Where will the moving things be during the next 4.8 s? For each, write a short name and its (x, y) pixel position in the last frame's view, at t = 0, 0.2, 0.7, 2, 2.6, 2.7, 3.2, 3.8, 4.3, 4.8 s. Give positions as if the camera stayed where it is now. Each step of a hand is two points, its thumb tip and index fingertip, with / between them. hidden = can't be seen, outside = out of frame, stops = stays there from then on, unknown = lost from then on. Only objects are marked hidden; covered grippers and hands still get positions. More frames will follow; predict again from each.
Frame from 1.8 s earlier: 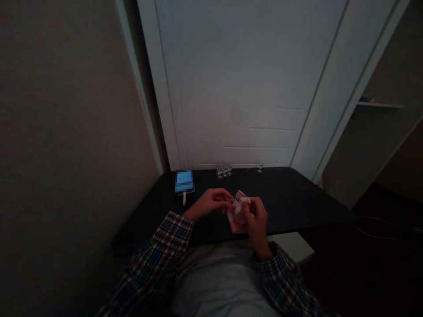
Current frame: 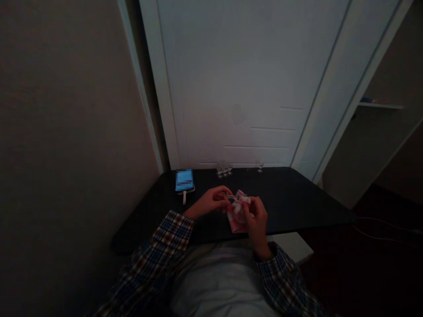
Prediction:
right hand: (245, 203)/(244, 204) (245, 203)/(243, 204) (245, 204)/(243, 204) (242, 204)/(241, 204) (242, 204)/(239, 204) (241, 204)/(238, 203) (241, 204)/(240, 199) (240, 205)/(239, 200) (233, 206)/(232, 204) (230, 208)/(234, 204)

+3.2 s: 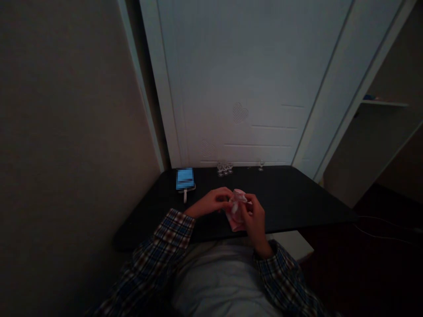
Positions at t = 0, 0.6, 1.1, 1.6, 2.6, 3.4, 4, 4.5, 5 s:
pink and white checked cloth: (237, 212) (235, 212) (234, 213) (234, 215) (227, 204) (228, 206) (228, 210) (227, 206) (226, 206)
left hand: (232, 205)/(235, 203) (233, 205)/(234, 202) (232, 203)/(231, 198) (232, 208)/(235, 202) (226, 192)/(223, 194) (227, 197)/(233, 193) (230, 201)/(232, 195) (229, 196)/(229, 189) (229, 197)/(229, 190)
right hand: (242, 202)/(240, 198) (241, 203)/(239, 199) (233, 204)/(232, 203) (231, 206)/(234, 202) (233, 209)/(234, 201) (237, 204)/(237, 200) (235, 205)/(235, 199) (241, 203)/(241, 195) (240, 203)/(240, 197)

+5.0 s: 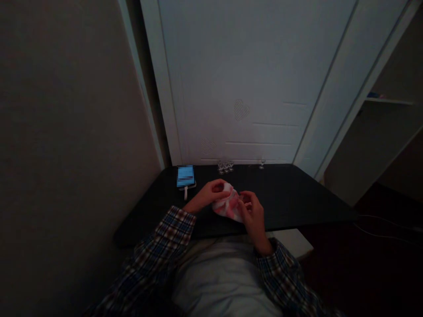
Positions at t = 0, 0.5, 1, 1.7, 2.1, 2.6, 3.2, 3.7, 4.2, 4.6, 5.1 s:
left hand: (229, 195)/(230, 188) (230, 196)/(231, 187) (228, 195)/(229, 185) (228, 193)/(229, 182) (228, 193)/(229, 183) (228, 194)/(228, 186) (229, 195)/(229, 186) (228, 195)/(231, 187) (226, 191)/(226, 190) (226, 192)/(227, 193) (225, 188)/(222, 193)
right hand: (241, 200)/(241, 195) (242, 199)/(239, 197) (238, 200)/(241, 192) (236, 201)/(238, 200) (236, 200)/(237, 200) (238, 200)/(237, 200) (238, 200)/(237, 201) (238, 200)/(235, 206) (234, 202)/(232, 203) (238, 200)/(238, 196) (236, 201)/(240, 192)

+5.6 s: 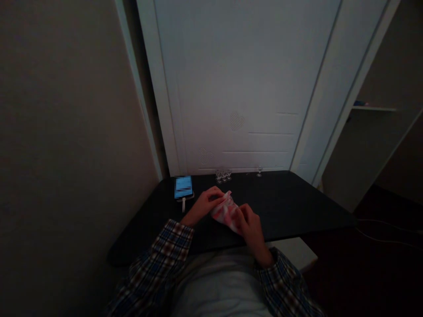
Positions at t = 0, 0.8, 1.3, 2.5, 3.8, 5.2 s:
right hand: (237, 210)/(236, 216) (238, 210)/(239, 207) stops

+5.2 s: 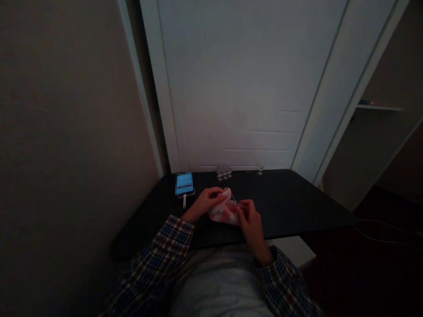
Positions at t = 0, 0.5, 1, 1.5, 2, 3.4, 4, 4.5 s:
left hand: (226, 197)/(227, 197) (226, 196)/(227, 197) (225, 195)/(227, 195) (224, 195)/(226, 196) (225, 197)/(226, 196) (225, 197)/(226, 196) (224, 196)/(227, 193) (221, 193)/(221, 188)

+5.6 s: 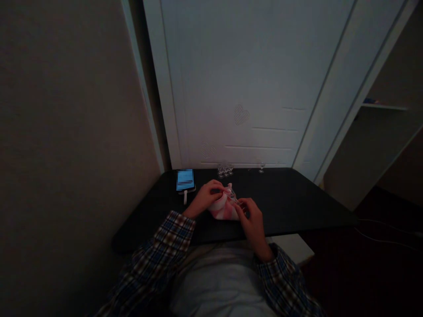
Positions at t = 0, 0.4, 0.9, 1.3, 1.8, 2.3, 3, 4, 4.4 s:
left hand: (221, 194)/(228, 193) (222, 194)/(226, 193) (222, 194)/(227, 193) (224, 195)/(228, 192) (227, 194)/(230, 192) (226, 194)/(228, 193) (227, 192)/(230, 194) (229, 197)/(229, 194) (229, 198)/(231, 196)

